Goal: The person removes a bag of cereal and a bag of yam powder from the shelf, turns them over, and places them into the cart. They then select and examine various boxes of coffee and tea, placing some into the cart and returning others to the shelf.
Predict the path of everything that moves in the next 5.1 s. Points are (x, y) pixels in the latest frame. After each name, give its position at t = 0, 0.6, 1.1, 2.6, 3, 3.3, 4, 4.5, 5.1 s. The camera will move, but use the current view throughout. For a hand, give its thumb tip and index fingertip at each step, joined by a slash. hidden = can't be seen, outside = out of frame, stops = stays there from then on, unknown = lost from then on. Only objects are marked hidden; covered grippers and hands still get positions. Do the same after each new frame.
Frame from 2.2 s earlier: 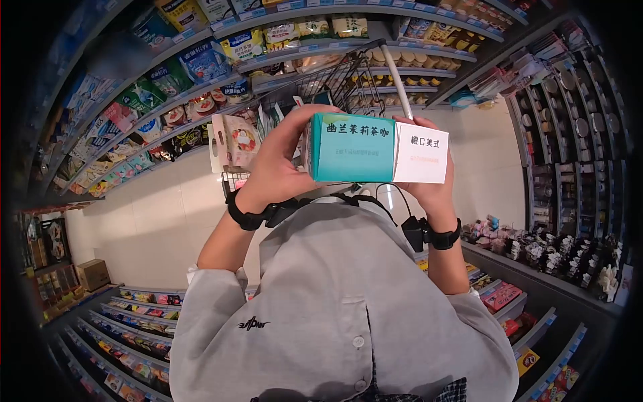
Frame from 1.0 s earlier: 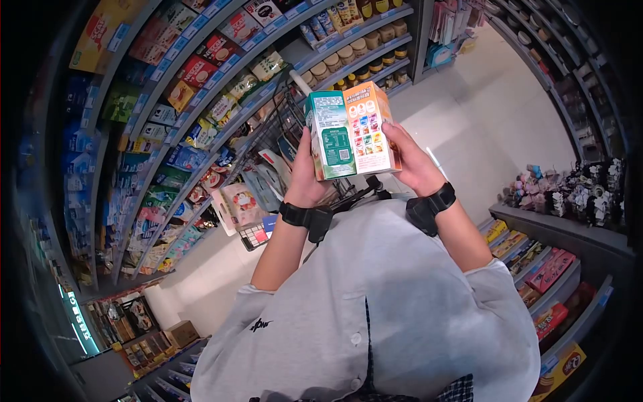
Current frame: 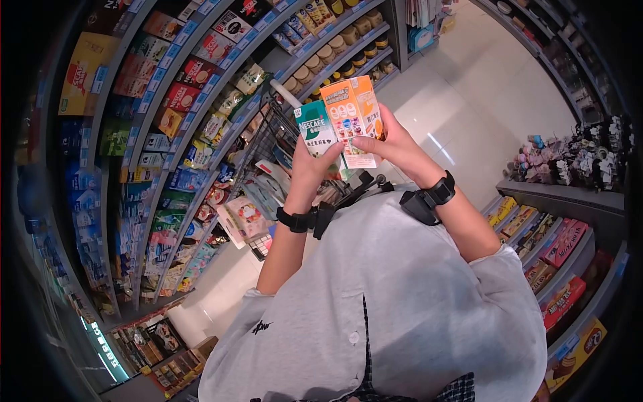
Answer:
teal Nescafe coffee box: (318, 131) (314, 129) (305, 134) (231, 210) (208, 243) (208, 252) (194, 290) (189, 297) (195, 303)
orange and white Nescafe coffee box: (354, 121) (361, 102) (365, 110) (259, 179) (233, 205) (221, 230) (201, 254) (200, 282) (194, 285)
left hand: (341, 144)/(327, 130) (316, 143)/(298, 114) (286, 134)/(313, 116) (231, 229)/(234, 198) (197, 256)/(210, 234) (201, 264)/(207, 249) (188, 302)/(194, 282) (193, 302)/(189, 293) (199, 308)/(194, 302)
right hand: (356, 137)/(361, 103) (361, 140)/(375, 88) (375, 114)/(369, 98) (269, 194)/(261, 167) (235, 197)/(235, 201) (222, 224)/(223, 226) (200, 246)/(201, 253) (196, 283)/(199, 272) (198, 297)/(194, 276)

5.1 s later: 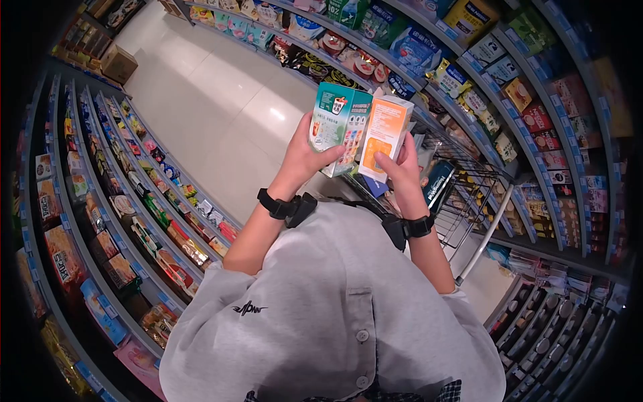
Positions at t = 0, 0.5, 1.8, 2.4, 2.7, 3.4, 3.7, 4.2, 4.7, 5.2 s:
teal Nescafe coffee box: (339, 127) (332, 123) (431, 206) (416, 207) (387, 182) (346, 138) (335, 149) (341, 156) (337, 153) (334, 153)
orange and white Nescafe coffee box: (385, 136) (389, 137) (463, 220) (475, 237) (469, 219) (363, 153) (349, 162) (347, 170) (343, 167) (344, 166)
left hand: (344, 146)/(326, 112) (320, 127)/(325, 118) (433, 219)/(443, 196) (436, 209)/(424, 196) (401, 178)/(387, 170) (346, 138)/(354, 124) (330, 140)/(342, 132) (333, 145)/(343, 139) (330, 143)/(342, 137) (333, 153)/(349, 127)
right hand: (377, 153)/(391, 127) (387, 148)/(395, 127) (465, 239)/(482, 221) (491, 251)/(493, 240) (489, 232)/(489, 222) (377, 158)/(386, 145) (361, 165)/(369, 150) (351, 170)/(356, 154) (352, 168)/(355, 157) (437, 205)/(436, 203)

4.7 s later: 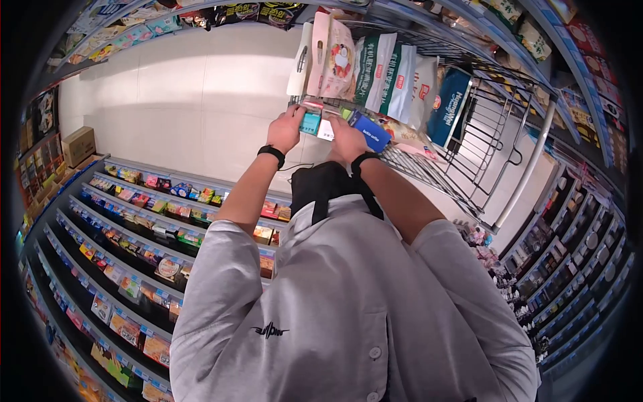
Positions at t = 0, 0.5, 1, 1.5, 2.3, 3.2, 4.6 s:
wire shopping cart: (417, 111) (417, 111) (428, 97) (449, 114) (465, 142) (494, 162) (547, 209)
left hand: (293, 126)/(303, 110) (302, 137)/(304, 96) (334, 157)/(317, 129) (389, 194)/(379, 168) (378, 155)/(371, 144) (429, 175)/(424, 162) unknown
right hand: (335, 139)/(333, 123) (456, 171)/(455, 165) (508, 198)/(525, 184) (515, 211)/(531, 199) (505, 247)/(519, 243) (530, 245)/(533, 246) unknown

